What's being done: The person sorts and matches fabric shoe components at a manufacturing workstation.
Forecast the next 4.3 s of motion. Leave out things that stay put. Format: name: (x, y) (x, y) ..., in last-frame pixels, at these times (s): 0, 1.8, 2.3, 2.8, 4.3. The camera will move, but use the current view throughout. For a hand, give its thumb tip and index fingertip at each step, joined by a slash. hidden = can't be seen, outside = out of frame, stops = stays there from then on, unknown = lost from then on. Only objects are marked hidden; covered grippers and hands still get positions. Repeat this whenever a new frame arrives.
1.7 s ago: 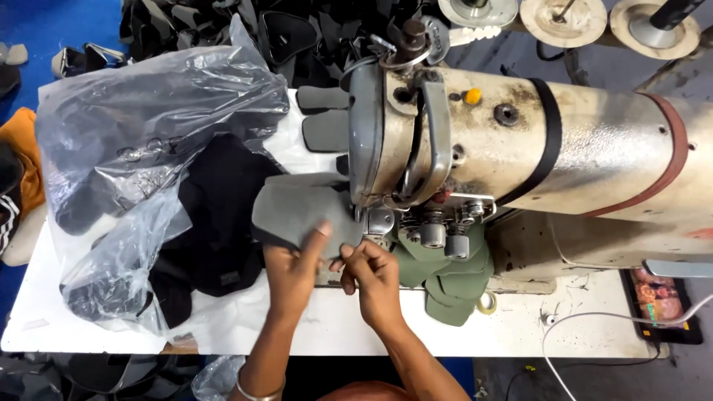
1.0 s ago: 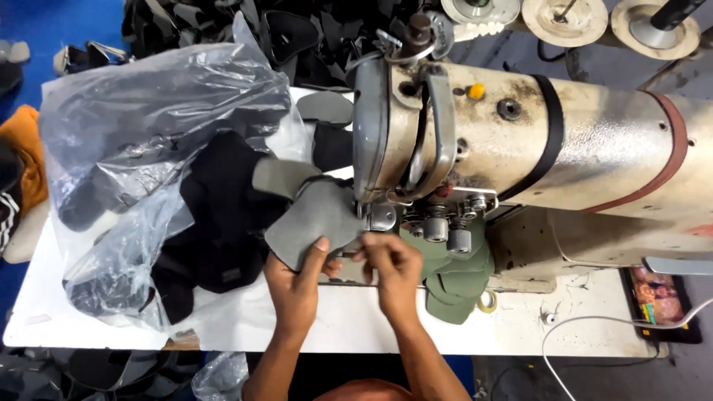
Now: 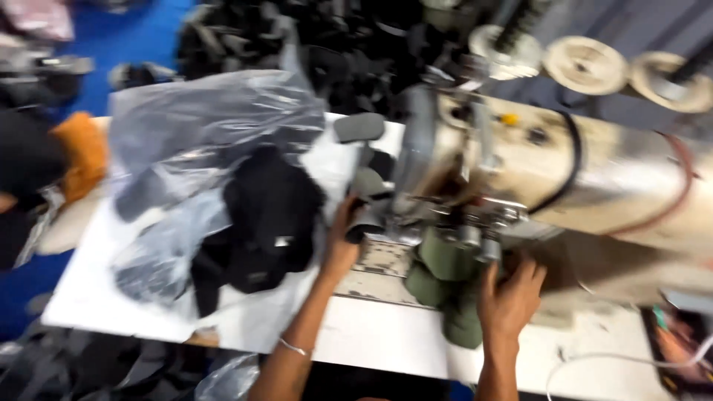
grey fabric piece with green back: hidden hidden hidden (473, 268) (388, 282)
black fabric piece: hidden (283, 207) (282, 206) (273, 201) (360, 264)
left hand: (361, 218)/(356, 196) (292, 229)/(275, 223) (290, 228)/(273, 221) (272, 236)/(265, 237) (353, 297)/(364, 284)

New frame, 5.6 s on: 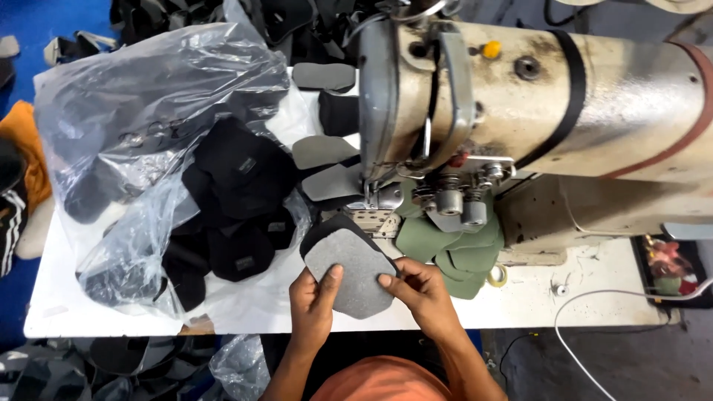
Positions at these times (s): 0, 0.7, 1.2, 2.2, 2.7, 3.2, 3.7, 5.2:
grey fabric piece with green back: (350, 273) (344, 216) (329, 195) (320, 187) (314, 186) (318, 212) (344, 202) (341, 177)
black fabric piece: (338, 236) (317, 172) hidden hidden (276, 202) (317, 219) (355, 234) hidden
black fabric piece: (239, 165) (239, 165) (239, 165) (239, 165) (239, 165) (239, 165) (239, 165) (248, 182)
left hand: (334, 269)/(342, 258) (332, 179)/(331, 171) (319, 197)/(322, 188) (332, 198)/(331, 198) (313, 191)/(316, 186) (320, 234)/(315, 227) (352, 239)/(354, 236) (231, 193)/(213, 189)
right hand: (381, 281)/(378, 280) (368, 226)/(380, 247) (477, 218)/(487, 209) (356, 240)/(345, 240) (364, 220)/(353, 240) (364, 220)/(354, 239) (708, 244)/outside (466, 245)/(468, 238)

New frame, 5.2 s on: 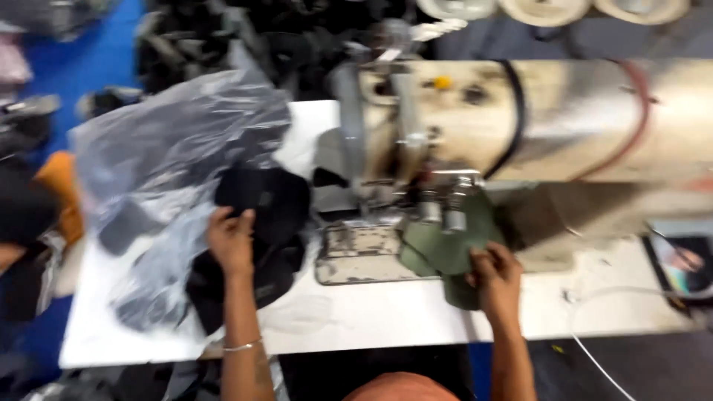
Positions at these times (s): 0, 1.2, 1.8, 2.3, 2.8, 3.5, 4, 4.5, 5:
grey fabric piece with green back: (462, 239) (485, 240) (378, 271) (368, 276) (348, 287) (351, 217) (343, 197) (337, 201) (330, 213)
black fabric piece: (264, 203) (374, 260) (383, 235) (396, 258) (337, 256) hidden hidden hidden hidden
left hand: (250, 214)/(234, 211) (370, 295)/(373, 274) (371, 283)/(371, 285) (353, 282)/(327, 254) (349, 282)/(347, 270) (340, 215)/(340, 198) (341, 210)/(342, 208) (343, 208)/(343, 206) (323, 217)/(329, 221)
right hand: (477, 253)/(478, 246) (496, 252)/(495, 244) (406, 315)/(412, 278) (391, 293)/(385, 296) (384, 287)/(385, 292) (375, 236)/(381, 257) (629, 227)/(657, 227) (443, 249)/(446, 241) (369, 235)/(369, 252)

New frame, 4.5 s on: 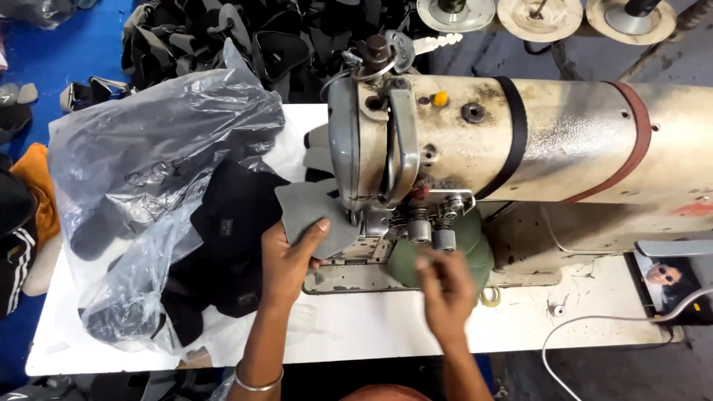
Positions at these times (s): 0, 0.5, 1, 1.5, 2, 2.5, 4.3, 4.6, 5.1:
grey fabric piece with green back: (317, 216) (310, 228) (308, 235) (324, 237) (326, 223) (330, 227) stops
grey fabric piece with green back: hidden hidden hidden hidden hidden hidden (447, 281) (437, 294) (381, 265)
black fabric piece: (238, 208) (238, 208) (238, 208) (238, 208) (238, 208) (238, 208) (244, 214) (229, 262) (378, 295)
left hand: (324, 222)/(324, 220) (304, 230)/(310, 235) (307, 243)/(308, 236) (338, 269)/(346, 262) (304, 207)/(314, 189) (352, 283)/(348, 276) (231, 232)/(227, 227) (233, 265)/(199, 253) (394, 322)/(400, 298)
right hand: (423, 265)/(427, 258) (350, 251)/(349, 267) (352, 258)/(342, 268) (522, 235)/(523, 232) (551, 238)/(572, 235) (399, 244)/(403, 229) (470, 298)/(473, 281) (460, 299)/(463, 285) (422, 300)/(412, 300)

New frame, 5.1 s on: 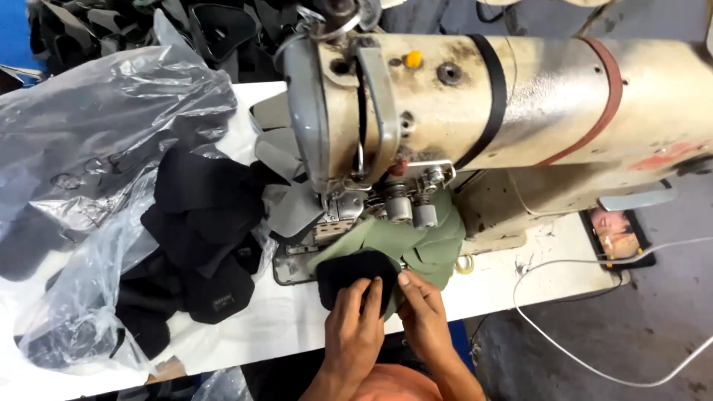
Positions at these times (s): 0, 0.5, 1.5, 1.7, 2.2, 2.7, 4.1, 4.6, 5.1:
grey fabric piece with green back: (356, 247) (317, 254) (322, 294) (313, 290) (314, 288) (311, 293) (287, 215) (290, 208) (283, 215)
black fabric piece: (356, 278) (383, 288) (349, 287) (343, 281) hidden hidden hidden hidden hidden
left hand: (374, 304)/(379, 280) (328, 269)/(319, 251) (329, 293)/(327, 286) (309, 292)/(285, 270) (304, 285)/(285, 268) (310, 303)/(315, 295) (282, 222)/(281, 215) (289, 217)/(287, 209) (293, 217)/(295, 221)
right hand: (402, 279)/(391, 280) (407, 278)/(405, 284) (356, 306)/(358, 287) (352, 286)/(344, 294) (357, 287)/(348, 303) (341, 301)/(337, 310) (418, 230)/(427, 212) (563, 222)/(593, 217) (326, 254)/(320, 250)

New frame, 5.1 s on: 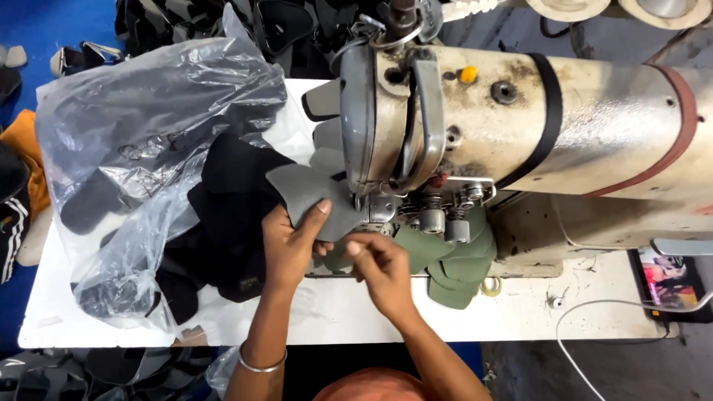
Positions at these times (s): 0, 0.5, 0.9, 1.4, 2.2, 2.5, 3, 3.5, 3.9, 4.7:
grey fabric piece with green back: (316, 200) (312, 212) (309, 204) (311, 211) (307, 223) (307, 214) (307, 217) (309, 217) (328, 226) (333, 198)
black fabric piece: hidden (273, 221) (270, 214) (273, 226) (268, 243) (267, 230) (270, 244) (272, 248) hidden hidden
left hand: (326, 204)/(326, 207) (320, 210)/(317, 202) (330, 215)/(330, 214) (330, 227)/(329, 221) (328, 239)/(327, 237) (328, 227)/(327, 229) (324, 227)/(326, 228) (310, 239)/(313, 238) (344, 256)/(327, 229) (296, 238)/(297, 222)
right hand: (354, 244)/(348, 240) (360, 233)/(355, 249) (639, 234)/(677, 229) (605, 242)/(636, 243) (472, 245)/(470, 234) (350, 241)/(346, 252) (349, 235)/(345, 254) (355, 234)/(345, 238) (462, 232)/(465, 219) (416, 247)/(431, 236)

